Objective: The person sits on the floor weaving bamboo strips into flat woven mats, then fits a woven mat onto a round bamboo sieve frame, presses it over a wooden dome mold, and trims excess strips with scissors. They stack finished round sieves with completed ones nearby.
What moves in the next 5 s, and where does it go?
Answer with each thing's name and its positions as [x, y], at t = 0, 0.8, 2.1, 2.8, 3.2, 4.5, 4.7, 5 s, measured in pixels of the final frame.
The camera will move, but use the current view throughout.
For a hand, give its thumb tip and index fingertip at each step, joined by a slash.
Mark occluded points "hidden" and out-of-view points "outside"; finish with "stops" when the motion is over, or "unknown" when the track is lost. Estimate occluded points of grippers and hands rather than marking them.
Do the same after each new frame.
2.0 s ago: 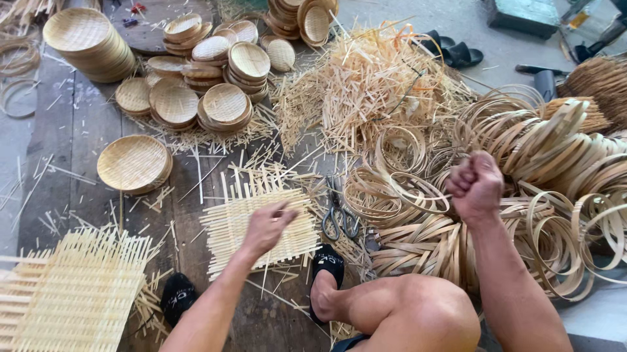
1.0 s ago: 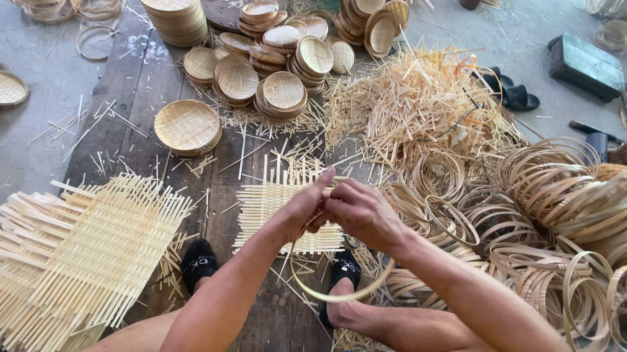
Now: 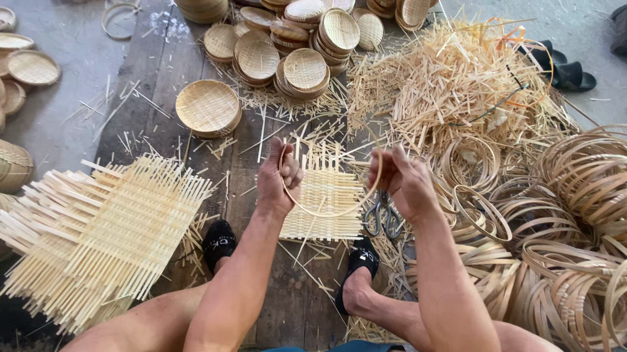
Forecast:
woven bamboo mat: [319, 201] [319, 201] [319, 201] [319, 201] [319, 201] [310, 206] [310, 204] [309, 210]
thin bamboo hoop: [330, 178] [334, 208] [307, 208] [307, 209] [309, 210] [310, 214] stops
left hand: [272, 137]/[294, 149] [290, 162]/[300, 177] [279, 202]/[277, 199] [281, 203]/[277, 198] [281, 204]/[277, 201] [310, 182]/[310, 185] [308, 182]/[307, 184] [309, 183]/[305, 190]
right hand: [397, 147]/[375, 161] [380, 161]/[377, 183] [336, 208]/[339, 202] [338, 209]/[342, 204] [338, 210]/[341, 206] [316, 188]/[314, 187] [316, 183]/[315, 184] [323, 187]/[322, 204]

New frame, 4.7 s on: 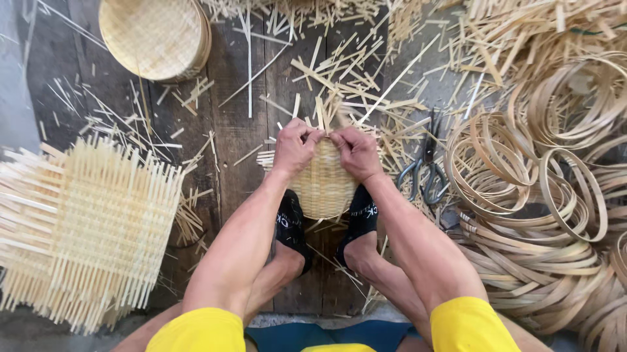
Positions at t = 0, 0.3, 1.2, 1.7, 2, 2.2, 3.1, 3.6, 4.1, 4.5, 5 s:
woven bamboo mat: [323, 176] [322, 175] [321, 175] [329, 176] [353, 142] [330, 164] [329, 163] [330, 163] [331, 168] stops
thin bamboo hoop: [323, 177] [322, 176] [321, 174] [329, 174] [350, 144] [328, 166] [329, 164] [329, 164] [330, 169] stops
round wooden dome mold: hidden hidden hidden hidden [343, 138] [324, 167] [329, 165] [329, 164] [329, 171] [326, 169] [331, 173]
large metal scissors: [425, 168] [425, 168] [425, 168] [425, 168] [425, 168] [423, 163] [396, 184] [392, 168] [388, 161] [387, 162] [373, 158]
left hand: [321, 132]/[319, 133] [323, 132]/[317, 139] [284, 148]/[286, 155] [315, 157]/[297, 135] [342, 174]/[337, 168] [303, 218]/[314, 209] [352, 179]/[336, 142] [347, 181]/[319, 142] [338, 195]/[339, 148] [357, 183]/[334, 143] [345, 194]/[350, 156]
right hand: [332, 136]/[332, 134] [343, 132]/[341, 154] [282, 142]/[302, 137] [405, 157]/[411, 140] [447, 193]/[452, 196] [405, 190]/[422, 181] [392, 207]/[414, 192] [401, 182]/[418, 179] [397, 176]/[412, 161] [394, 176]/[415, 156] [393, 169]/[407, 155]

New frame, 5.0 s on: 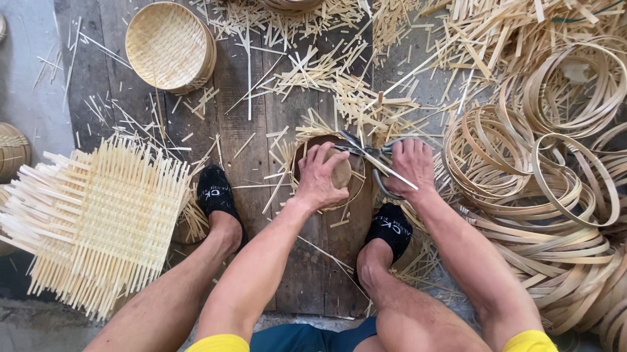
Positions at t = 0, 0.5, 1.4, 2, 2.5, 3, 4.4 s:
round wooden dome mold: [328, 171] [327, 171] [324, 171] [324, 171] [322, 174] [321, 179] [326, 188]
large metal scissors: [373, 158] [376, 159] [375, 158] [380, 155] [377, 155] [374, 158] [414, 156]
left hand: [343, 192]/[346, 154] [345, 194]/[340, 150] [338, 194]/[333, 147] [345, 195]/[337, 147] [333, 204]/[344, 160] [320, 210]/[345, 177] [335, 140]/[331, 140]
right hand: [392, 167]/[404, 153] [386, 164]/[404, 157] [391, 159]/[401, 156] [394, 162]/[409, 155] [392, 161]/[401, 152] [385, 166]/[399, 153] [352, 178]/[367, 173]

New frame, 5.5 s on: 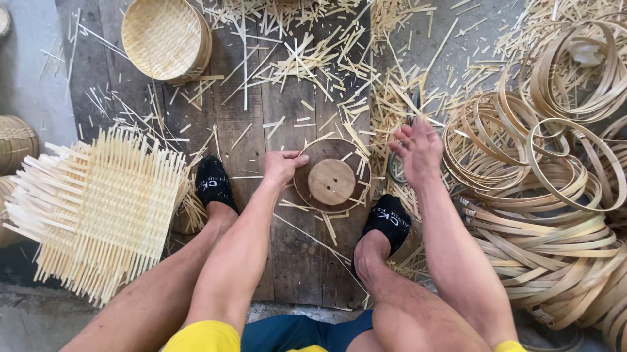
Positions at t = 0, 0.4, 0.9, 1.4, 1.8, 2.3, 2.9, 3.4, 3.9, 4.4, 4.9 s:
woven bamboo mat: [331, 174] [335, 174] [335, 172] [331, 156] [339, 153] [340, 159] [332, 148] [294, 137] [262, 77] [154, 20] [161, 22]
thin bamboo hoop: [331, 174] [335, 174] [335, 172] [331, 156] [339, 153] [340, 159] [332, 148] [294, 137] [262, 77] [154, 20] [161, 22]
round wooden dome mold: [331, 179] [334, 173] [336, 175] [345, 169] [349, 170] [351, 170] [351, 161] [375, 181] [367, 191] [375, 202] [374, 197]
left hand: [312, 155]/[306, 149] [310, 154]/[303, 155] [327, 191]/[327, 189] [317, 182]/[315, 163] [321, 189]/[318, 169] [312, 150]/[279, 119] [315, 129]/[321, 128] [272, 154]/[276, 150] [254, 120]/[267, 111] [183, 62]/[190, 49] [193, 63]/[193, 56]
right hand: [402, 119]/[405, 123] [370, 180]/[371, 182] [362, 188]/[366, 191] [335, 194]/[369, 137] [337, 179]/[359, 152] [339, 176]/[360, 152] [340, 176]/[358, 152] [392, 193]/[380, 178] [382, 206]/[381, 175] [387, 218]/[390, 188] [390, 212]/[384, 187]

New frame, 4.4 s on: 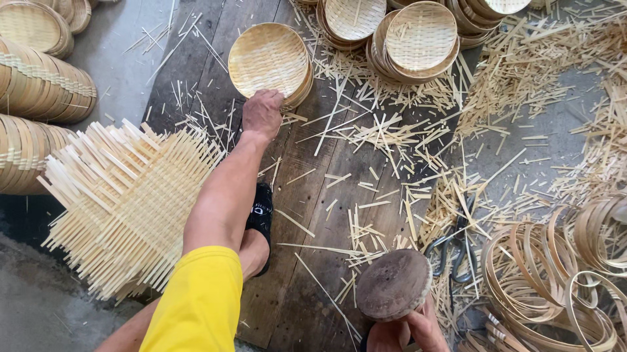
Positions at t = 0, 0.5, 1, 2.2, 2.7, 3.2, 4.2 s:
woven bamboo mat: [268, 62] [272, 64] [272, 78] stops
thin bamboo hoop: [268, 62] [272, 64] [272, 78] stops
round wooden dome mold: [393, 285] [394, 279] [380, 219] hidden hidden hidden hidden
woven bamboo mat: [152, 207] [152, 207] [169, 192] [360, 222] [352, 225] [360, 229] [360, 229]
thin bamboo hoop: [602, 313] [602, 313] [602, 313] [602, 313] [602, 313] outside outside
left hand: [274, 100]/[284, 92] [281, 103]/[282, 96] [222, 229]/[183, 173] [336, 255]/[364, 228] [329, 265]/[361, 240] [404, 255]/[393, 220] [404, 250]/[390, 303]
right hand: [404, 307]/[410, 275] [408, 302]/[405, 272] [404, 242]/[397, 231] [396, 239]/[399, 231] [477, 267]/[489, 264] outside [409, 306]/[415, 302]

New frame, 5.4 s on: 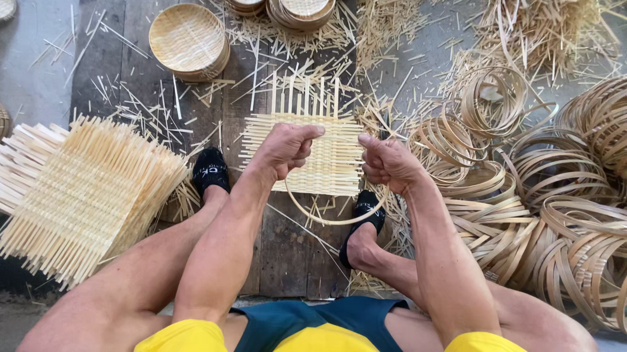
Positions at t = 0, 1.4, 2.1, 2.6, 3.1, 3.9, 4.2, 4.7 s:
woven bamboo mat: [306, 153] [306, 153] [306, 153] [306, 153] [306, 153] [307, 155] [307, 162] [306, 165]
thin bamboo hoop: [335, 181] [303, 157] [303, 156] [304, 158] [304, 158] [308, 159] [308, 164] [306, 168]
left hand: [322, 129]/[305, 141] [271, 147]/[268, 143] [270, 148]/[267, 145] [272, 150]/[269, 146] [274, 147]/[270, 146] [310, 125]/[308, 127] [308, 130]/[308, 135] [311, 128]/[306, 133]
right hand: [364, 135]/[384, 160] [337, 156]/[340, 148] [336, 152]/[339, 148] [338, 152]/[341, 148] [327, 151]/[335, 136] [314, 134]/[310, 124] [315, 134]/[315, 134] [324, 134]/[325, 147]

